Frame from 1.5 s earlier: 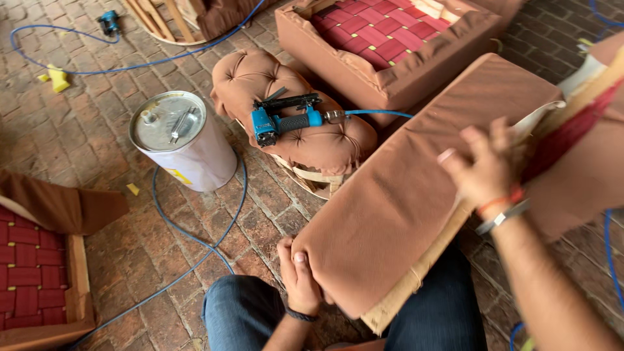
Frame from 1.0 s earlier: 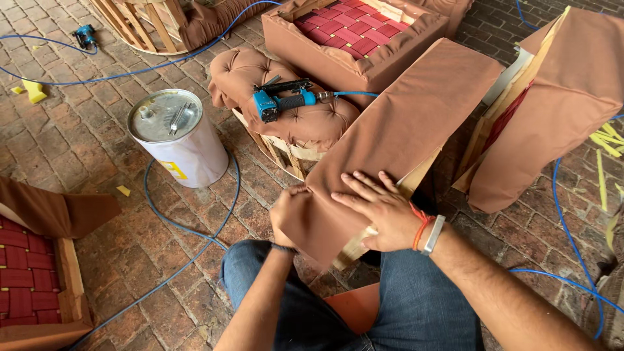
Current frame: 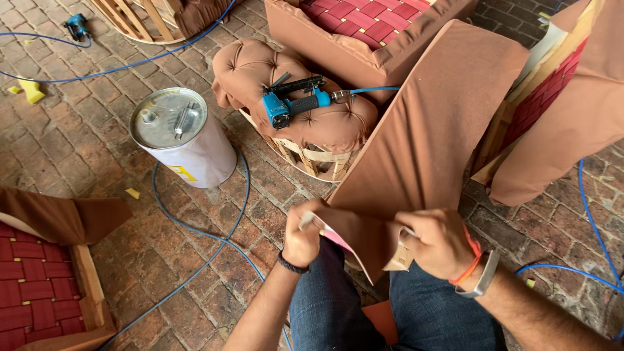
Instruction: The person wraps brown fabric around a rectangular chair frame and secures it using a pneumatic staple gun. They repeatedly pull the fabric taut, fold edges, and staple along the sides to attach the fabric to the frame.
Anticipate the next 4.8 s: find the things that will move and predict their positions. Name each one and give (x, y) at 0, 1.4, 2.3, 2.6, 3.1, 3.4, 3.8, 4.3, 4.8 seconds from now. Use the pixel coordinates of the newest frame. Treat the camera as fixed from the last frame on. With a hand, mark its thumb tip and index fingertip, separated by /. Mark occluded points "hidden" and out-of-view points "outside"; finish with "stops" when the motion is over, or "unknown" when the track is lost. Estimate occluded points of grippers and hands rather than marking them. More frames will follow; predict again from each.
left hand: (319, 216)/(321, 220) (362, 240)/(367, 229) (379, 258)/(367, 219) (370, 216)/(365, 210) (380, 233)/(369, 206) (382, 221)/(365, 209) (388, 236)/(367, 235) (378, 246)/(375, 231) (389, 263)/(373, 255)
right hand: (402, 228)/(395, 223) (380, 228)/(388, 230) (385, 226)/(377, 217) (386, 237)/(381, 215) (388, 241)/(385, 224) (395, 236)/(394, 221) (400, 217)/(396, 213) (405, 209)/(398, 211) (396, 251)/(391, 236)

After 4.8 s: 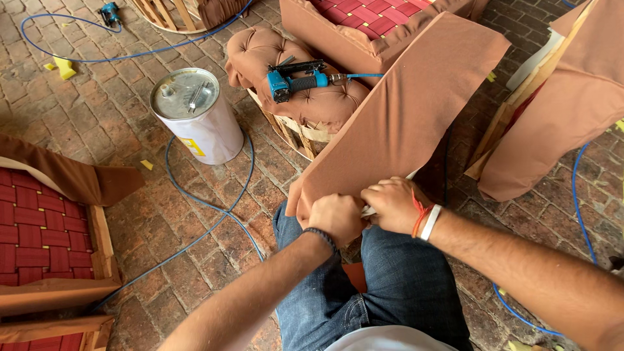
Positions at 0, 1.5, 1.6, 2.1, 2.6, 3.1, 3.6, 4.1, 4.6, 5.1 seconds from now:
rectangular chair frame wrapped in brown fabric: (402, 117) (402, 123) (396, 122) (387, 112) (385, 102) (377, 99) (391, 98) (387, 109) (386, 112) (397, 102)
blue pneumatic staple gun: (295, 80) (295, 80) (295, 80) (295, 80) (292, 74) (301, 42) (428, 162) (393, 197) (386, 203) (413, 183)
left hand: (366, 225)/(353, 218) (366, 196)/(361, 160) (362, 195)/(358, 159) (357, 201)/(365, 160) (347, 200)/(360, 149) (346, 203)/(359, 150) (343, 206)/(358, 149) (344, 207)/(358, 146) (336, 207)/(359, 146) (335, 205)/(361, 146)
right hand: (375, 218)/(372, 204) (348, 223)/(363, 229) (340, 223)/(356, 228) (350, 222)/(359, 220) (303, 95)/(296, 67) (304, 49)/(300, 48) (420, 163)/(404, 144) (392, 211)/(386, 187) (387, 218)/(383, 191) (407, 193)/(409, 167)

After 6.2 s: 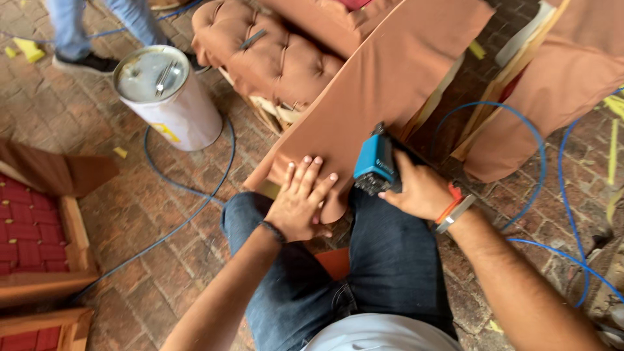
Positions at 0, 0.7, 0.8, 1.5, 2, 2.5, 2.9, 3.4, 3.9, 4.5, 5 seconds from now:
rectangular chair frame wrapped in brown fabric: (375, 102) (368, 114) (370, 115) (372, 113) (378, 111) (389, 92) (384, 89) (382, 84) (385, 84) (388, 103) (354, 104)
blue pneumatic staple gun: (385, 164) (379, 166) (377, 174) (336, 234) (397, 173) (437, 115) (372, 64) (282, 53) stops
left hand: (324, 231)/(334, 175) (329, 219)/(339, 207) (330, 219)/(339, 205) (343, 228)/(337, 212) (321, 202)/(334, 188) (386, 172)/(378, 110) (384, 162)/(378, 107) (384, 162)/(375, 112) (384, 162)/(373, 117) (289, 149)/(286, 141) (211, 129)/(220, 133)
right hand: (383, 195)/(392, 153) (376, 198)/(389, 162) (370, 212)/(381, 167) (341, 265)/(341, 221) (400, 206)/(406, 153) (434, 142)/(440, 100) (385, 85)/(358, 58) (289, 58)/(259, 54) (285, 67)/(258, 48) (415, 73)/(443, 63) (379, 71)/(374, 73)

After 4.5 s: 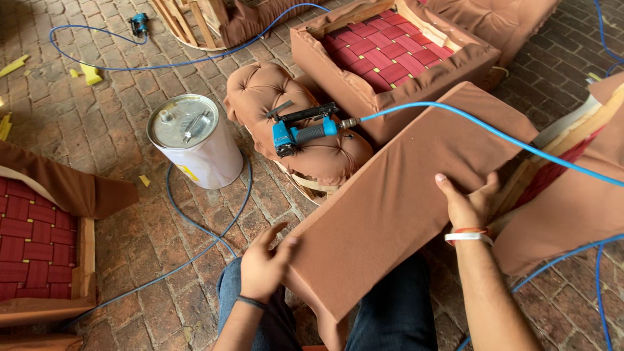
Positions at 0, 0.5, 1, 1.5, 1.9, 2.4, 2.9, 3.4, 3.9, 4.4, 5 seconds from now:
rectangular chair frame wrapped in brown fabric: (405, 205) (369, 196) (323, 210) (326, 222) (327, 217) (324, 219) (325, 225) (329, 222) (339, 231) (352, 240) (350, 232)
left hand: (294, 240)/(294, 227) (223, 202)/(231, 205) (203, 179)/(207, 183) (349, 243)/(355, 220) (349, 219)/(339, 217) (350, 239)/(347, 238) (334, 246)/(337, 230) (325, 237)/(323, 233) (330, 269)/(327, 258) (270, 207)/(268, 198) (354, 266)/(368, 230)
right hand: (437, 176)/(469, 167) (399, 169)/(395, 164) (339, 219)/(338, 214) (391, 244)/(404, 235) (374, 221)/(369, 214) (373, 234)/(370, 229) (374, 234)/(376, 234) (365, 251)/(366, 232) (354, 258)/(350, 252) (356, 276)/(355, 281) (350, 280)/(357, 289)

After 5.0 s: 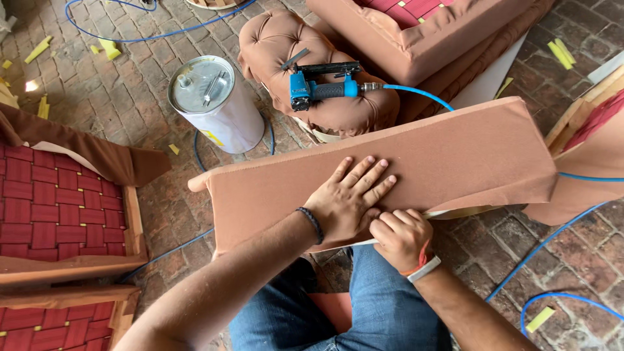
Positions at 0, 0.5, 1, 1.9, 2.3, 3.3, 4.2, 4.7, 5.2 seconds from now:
rectangular chair frame wrapped in brown fabric: (375, 177) (367, 155) (373, 155) (348, 169) (365, 153) (379, 143) (373, 145) stops
blue pneumatic staple gun: (322, 86) (322, 86) (313, 81) (464, 139) (386, 236) (321, 236) (284, 245) (276, 248) (281, 246)
left hand: (381, 211)/(395, 175) (369, 194)/(398, 164) (368, 174)/(400, 155) (366, 179)/(398, 159) (365, 179)/(394, 157) (281, 192)/(301, 156) (263, 167)/(288, 145) (259, 167)/(287, 147) (256, 163)/(284, 145)
right hand: (376, 227)/(384, 234) (366, 188)/(371, 194) (317, 97)/(319, 76) (451, 154)/(452, 146) (402, 234)/(396, 235) (331, 234)/(329, 239) (294, 240)/(299, 251) (283, 243)/(290, 255) (287, 239)/(292, 247)

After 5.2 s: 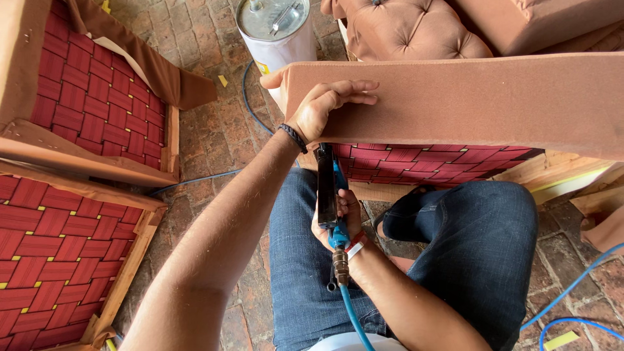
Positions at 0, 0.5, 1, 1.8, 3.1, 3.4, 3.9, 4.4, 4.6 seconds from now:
rectangular chair frame wrapped in brown fabric: (453, 117) (462, 120) (454, 115) (454, 115) (454, 115) (447, 117) (455, 117) (434, 124) (407, 130)
blue pneumatic staple gun: (332, 195) (373, 221) (426, 205) (434, 206) (333, 192) (342, 190) (345, 191) (576, 197) (526, 119)
left hand: (339, 95)/(371, 85) (319, 82)/(346, 73) (391, 236)/(374, 177) (409, 257)/(387, 209) (285, 169)/(290, 168) (297, 109)/(300, 89) (305, 110)/(311, 81) (418, 171)/(410, 107) (460, 215)/(485, 173)
right hand: (341, 189)/(344, 199) (385, 213)/(365, 210) (432, 207)/(407, 191) (448, 212)/(424, 193) (350, 188)/(330, 180) (353, 186)/(338, 180) (354, 184)/(343, 182) (550, 212)/(550, 196) (525, 154)/(499, 106)

